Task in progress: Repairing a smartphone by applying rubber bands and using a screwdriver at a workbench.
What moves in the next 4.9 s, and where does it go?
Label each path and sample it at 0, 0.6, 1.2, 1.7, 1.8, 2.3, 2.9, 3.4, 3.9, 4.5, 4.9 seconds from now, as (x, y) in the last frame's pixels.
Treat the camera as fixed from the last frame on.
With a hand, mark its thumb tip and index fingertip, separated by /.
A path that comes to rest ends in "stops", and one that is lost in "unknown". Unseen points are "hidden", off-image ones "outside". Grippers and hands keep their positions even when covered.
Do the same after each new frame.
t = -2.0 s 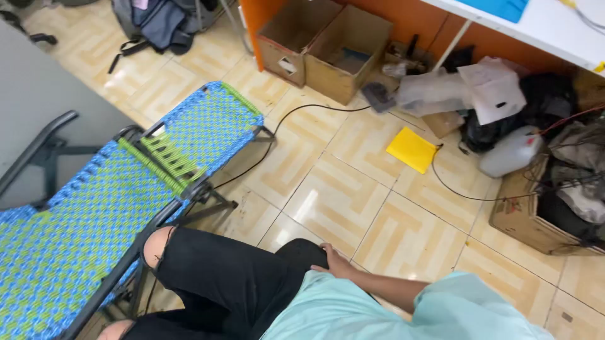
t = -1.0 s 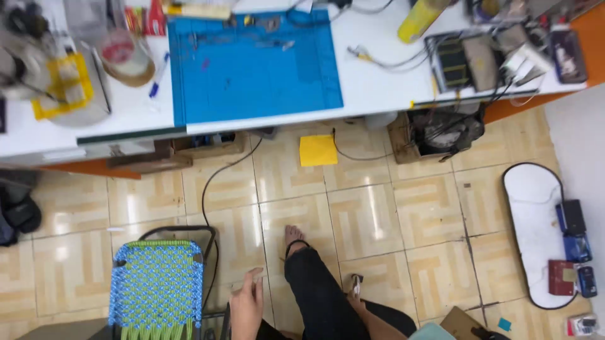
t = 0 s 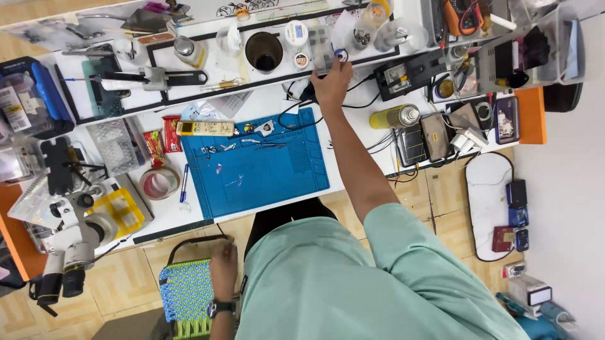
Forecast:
clear plastic screw organizer box: (320, 49) (256, 178) (256, 178) (257, 172) (258, 174) (244, 171) (231, 178) (234, 182) (233, 182) (236, 175) (233, 182)
left hand: (234, 250)/(235, 242) (265, 184)/(247, 178) (259, 187)/(244, 173) (275, 191)/(251, 171) (275, 192)/(252, 172) (264, 184)/(249, 175) (242, 188)/(235, 180) (240, 189)/(234, 181) (239, 189)/(233, 180) (244, 185)/(238, 175) (237, 187)/(234, 177)
right hand: (315, 72)/(335, 58) (274, 193)/(279, 172) (272, 179)/(272, 172) (271, 179)/(276, 175) (272, 179)/(276, 174) (267, 171)/(267, 172) (256, 162)/(256, 161) (256, 160)/(259, 159) (256, 162)/(257, 159) (262, 158)/(261, 155) (258, 160)/(259, 158)

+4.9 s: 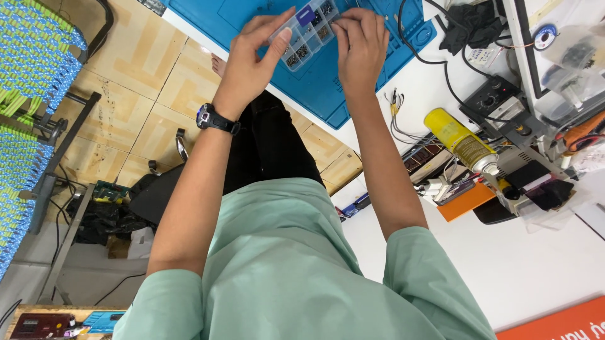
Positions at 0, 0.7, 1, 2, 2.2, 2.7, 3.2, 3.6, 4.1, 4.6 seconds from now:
left hand: (286, 36)/(292, 9) (287, 39)/(291, 12) (287, 40)/(291, 12) (289, 39)/(292, 13) (289, 40)/(293, 14) (290, 41)/(294, 15) (290, 46)/(292, 18) stops
right hand: (334, 22)/(339, 23) (339, 25)/(339, 23) (340, 25)/(338, 22) (347, 25)/(347, 23) (339, 24)/(338, 23) (337, 26)/(337, 25) (339, 26)/(338, 25) (340, 25)/(338, 21) (342, 27)/(339, 22) (346, 26)/(343, 23)

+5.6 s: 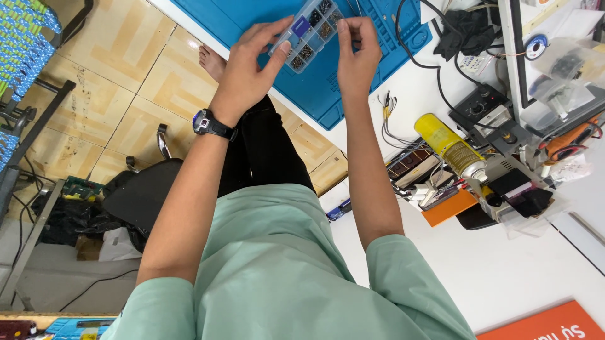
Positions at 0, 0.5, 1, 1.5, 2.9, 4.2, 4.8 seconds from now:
clear plastic screw organizer box: (311, 35) (310, 35) (310, 34) (310, 36) (310, 28) (431, 117) (495, 84)
left hand: (287, 47)/(290, 19) (287, 49)/(289, 20) (286, 47)/(288, 18) (283, 47)/(286, 19) (307, 58)/(320, 27) (355, 120)/(385, 90) (351, 65)/(353, 54)
right hand: (341, 25)/(340, 27) (340, 24)/(339, 25) (349, 38)/(348, 36) (350, 49)/(347, 48) (325, 65)/(325, 53) (379, 106)/(377, 90) (519, 82)/(529, 81)

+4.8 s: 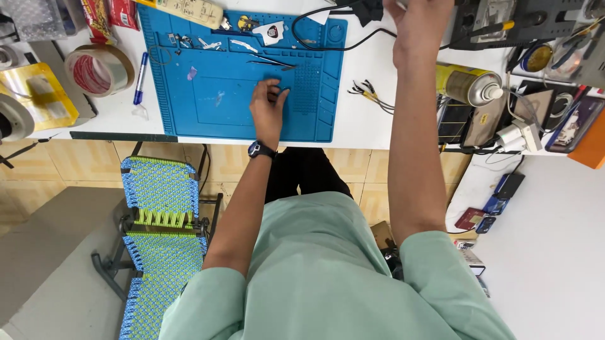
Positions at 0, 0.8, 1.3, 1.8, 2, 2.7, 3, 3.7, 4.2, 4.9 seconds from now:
clear plastic screw organizer box: (324, 34) outside hidden hidden hidden hidden hidden hidden hidden hidden
left hand: (285, 88)/(276, 82) (279, 91)/(275, 94) (187, 204)/(182, 209) outside outside outside outside outside outside outside
right hand: outside (311, 125)/(307, 116) (187, 192)/(182, 186) outside outside outside outside outside outside outside

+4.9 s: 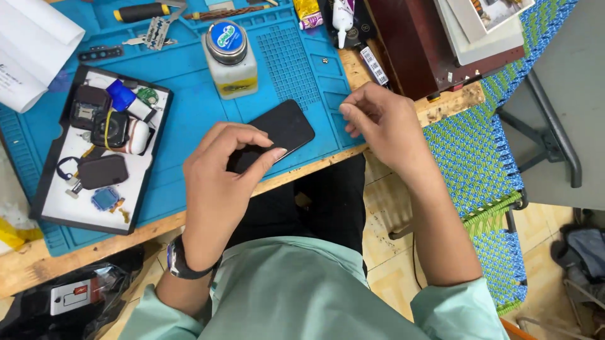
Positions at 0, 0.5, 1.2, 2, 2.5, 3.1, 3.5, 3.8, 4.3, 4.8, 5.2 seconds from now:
black smartphone: (274, 134) (271, 137) (272, 144) (288, 168) (289, 168) (277, 169) (266, 164) (261, 158) (263, 157) (259, 156) (274, 155)
left hand: (283, 152)/(269, 143) (290, 164)/(269, 114) (296, 158)/(271, 98) (298, 166)/(286, 135) (300, 168)/(291, 139) (294, 166)/(269, 142) (283, 163)/(236, 133) (282, 162)/(227, 128) (281, 161)/(234, 127) (279, 160)/(225, 123) (285, 160)/(242, 126)
right hand: (343, 109)/(345, 113) (355, 116)/(354, 118) (343, 121)/(334, 118) (331, 162)/(359, 137) (331, 163)/(336, 151) (320, 172)/(321, 158) (361, 127)/(365, 108) (350, 122)/(353, 118) (339, 121)/(343, 121) (350, 115)/(353, 111) (318, 133)/(318, 134)

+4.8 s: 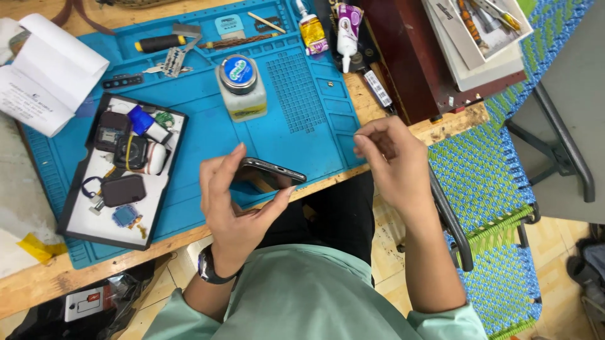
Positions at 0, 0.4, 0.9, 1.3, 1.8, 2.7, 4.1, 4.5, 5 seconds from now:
black smartphone: (269, 176) (278, 175) (276, 176) (276, 177) (253, 176) (260, 172) (254, 179) (256, 182) (256, 184)
silver and orange precision screwdriver: (495, 12) (495, 12) (495, 12) (495, 12) (495, 12) outside (546, 3) (373, 102) (320, 114)
left hand: (289, 183)/(239, 151) (294, 182)/(254, 153) (294, 181)/(255, 155) (296, 182)/(256, 155) (282, 187)/(230, 151) (257, 167)/(246, 157) (257, 182)/(252, 172) (259, 186)/(256, 172) (260, 189)/(257, 175)
right hand: (356, 139)/(359, 135) (325, 162)/(325, 162) (305, 169)/(302, 168) (303, 170)/(301, 168) (297, 188)/(289, 167) outside (527, 3)/outside (318, 133)/(419, 22) (271, 145)/(353, 55)

